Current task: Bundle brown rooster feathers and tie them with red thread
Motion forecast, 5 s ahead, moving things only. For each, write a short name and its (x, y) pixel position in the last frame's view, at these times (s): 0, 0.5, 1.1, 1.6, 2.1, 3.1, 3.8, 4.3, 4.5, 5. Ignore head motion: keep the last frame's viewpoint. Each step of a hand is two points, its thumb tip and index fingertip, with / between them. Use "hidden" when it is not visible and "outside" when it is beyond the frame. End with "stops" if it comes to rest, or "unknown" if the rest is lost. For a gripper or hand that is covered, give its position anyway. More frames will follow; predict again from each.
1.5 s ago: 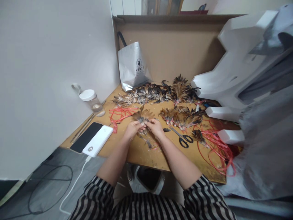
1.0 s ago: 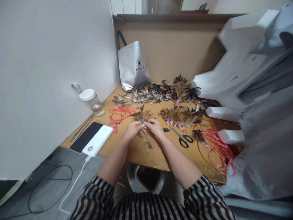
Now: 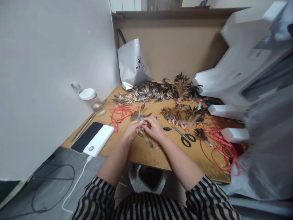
bunch of brown rooster feathers: (140, 116) (141, 115) (127, 116) (126, 119) (126, 120) (135, 121) (137, 123) (135, 124) (135, 122) (133, 121)
left hand: (143, 122)/(145, 122) (144, 122)/(145, 123) (133, 121)/(133, 120) (133, 123)/(133, 122) (133, 125)/(134, 124) (139, 129)/(140, 127) (140, 130)/(141, 128) (139, 130)/(140, 128) (139, 130)/(140, 129) (139, 125)/(140, 125)
right hand: (145, 126)/(143, 121) (145, 124)/(145, 122) (150, 122)/(148, 123) (145, 127)/(148, 129) (146, 128)/(147, 127) (144, 121)/(144, 121) (142, 127)/(144, 128) (144, 125)/(145, 127) (144, 126)/(145, 127) (145, 121)/(147, 123)

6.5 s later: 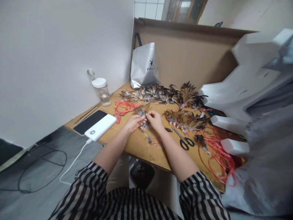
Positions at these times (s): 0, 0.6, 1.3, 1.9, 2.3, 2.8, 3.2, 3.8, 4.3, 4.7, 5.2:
bunch of brown rooster feathers: (141, 112) (136, 109) (139, 110) (139, 110) (139, 110) (140, 110) (142, 110) (143, 111) (145, 112) stops
right hand: (147, 115)/(147, 117) (150, 120)/(149, 119) (153, 118)/(150, 117) (152, 116)/(151, 114) (148, 115)/(147, 118) (145, 116)/(148, 119) (144, 118)/(147, 119) (148, 116)/(151, 119) stops

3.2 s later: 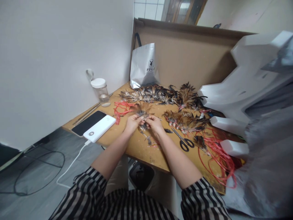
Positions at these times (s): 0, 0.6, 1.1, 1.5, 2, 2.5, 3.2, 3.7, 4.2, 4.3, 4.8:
bunch of brown rooster feathers: (142, 111) (142, 112) (145, 113) (145, 112) (145, 112) (132, 105) (137, 109) (143, 113) (143, 112) (144, 112) (137, 108)
left hand: (144, 117)/(143, 119) (145, 119)/(145, 120) (147, 121)/(147, 123) (147, 120)/(147, 121) (148, 120)/(147, 123) (137, 112)/(138, 113) (141, 115)/(141, 117) (146, 119)/(146, 121) (146, 119)/(145, 123) (146, 120)/(146, 123) (141, 115)/(142, 117)
right hand: (144, 119)/(147, 120) (148, 117)/(151, 120) (148, 117)/(150, 120) (147, 118)/(149, 120) (146, 118)/(149, 121) (146, 127)/(146, 129) (149, 118)/(149, 120) (149, 116)/(149, 118) (147, 117)/(147, 119) stops

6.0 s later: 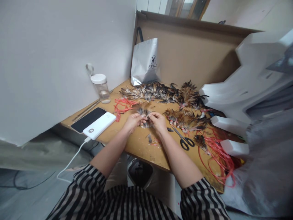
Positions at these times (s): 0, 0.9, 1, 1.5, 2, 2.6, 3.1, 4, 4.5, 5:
bunch of brown rooster feathers: (141, 109) (146, 110) (147, 110) (141, 107) (136, 106) (136, 105) (139, 108) (145, 111) (140, 109) (135, 106)
left hand: (145, 116)/(145, 118) (148, 118)/(148, 121) (148, 118)/(148, 121) (144, 114)/(145, 116) (142, 112)/(142, 113) (142, 112)/(142, 113) (145, 115)/(145, 117) (148, 118)/(147, 121) (144, 115)/(144, 118) (140, 112)/(141, 112)
right hand: (149, 115)/(149, 116) (148, 116)/(149, 118) (148, 116)/(150, 119) (148, 116)/(147, 117) (146, 125)/(146, 127) (146, 125)/(146, 126) (150, 116)/(151, 118) (148, 116)/(150, 118) (149, 116)/(149, 117) (145, 125)/(144, 125)

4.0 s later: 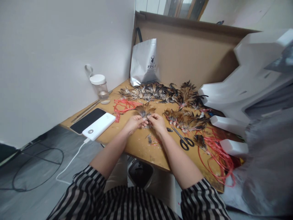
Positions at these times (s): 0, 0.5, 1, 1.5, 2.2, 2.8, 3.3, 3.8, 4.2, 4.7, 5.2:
bunch of brown rooster feathers: (145, 111) (140, 110) (135, 106) (135, 106) (135, 106) (142, 111) (143, 112) (142, 112) stops
left hand: (147, 119)/(147, 122) (144, 115)/(144, 118) (140, 112)/(140, 113) (139, 112)/(140, 113) (140, 112)/(140, 113) (146, 118)/(146, 120) stops
right hand: (148, 116)/(149, 118) (149, 116)/(149, 117) (144, 125)/(144, 125) (145, 123)/(145, 125) (146, 120)/(147, 121) (148, 118)/(149, 117) (147, 117)/(149, 117) (147, 117)/(149, 119) (148, 117)/(149, 118) (147, 118)/(148, 118) (147, 119)/(148, 120)

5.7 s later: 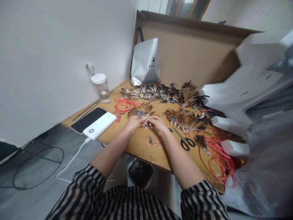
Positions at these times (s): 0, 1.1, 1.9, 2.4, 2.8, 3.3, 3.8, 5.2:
bunch of brown rooster feathers: (141, 112) (141, 111) (143, 114) (143, 112) (139, 110) (139, 111) (141, 112) (151, 114)
left hand: (148, 117)/(147, 120) (148, 118)/(148, 120) (150, 123)/(150, 127) (150, 122)/(149, 126) (148, 118)/(148, 122) (148, 118)/(148, 119) (149, 119)/(149, 121) (150, 125)/(150, 128)
right hand: (147, 119)/(148, 120) (148, 116)/(148, 117) (148, 119)/(151, 122) (151, 118)/(152, 119) (148, 120)/(149, 122) (153, 115)/(153, 117) (153, 122)/(153, 123) (149, 120)/(151, 124)

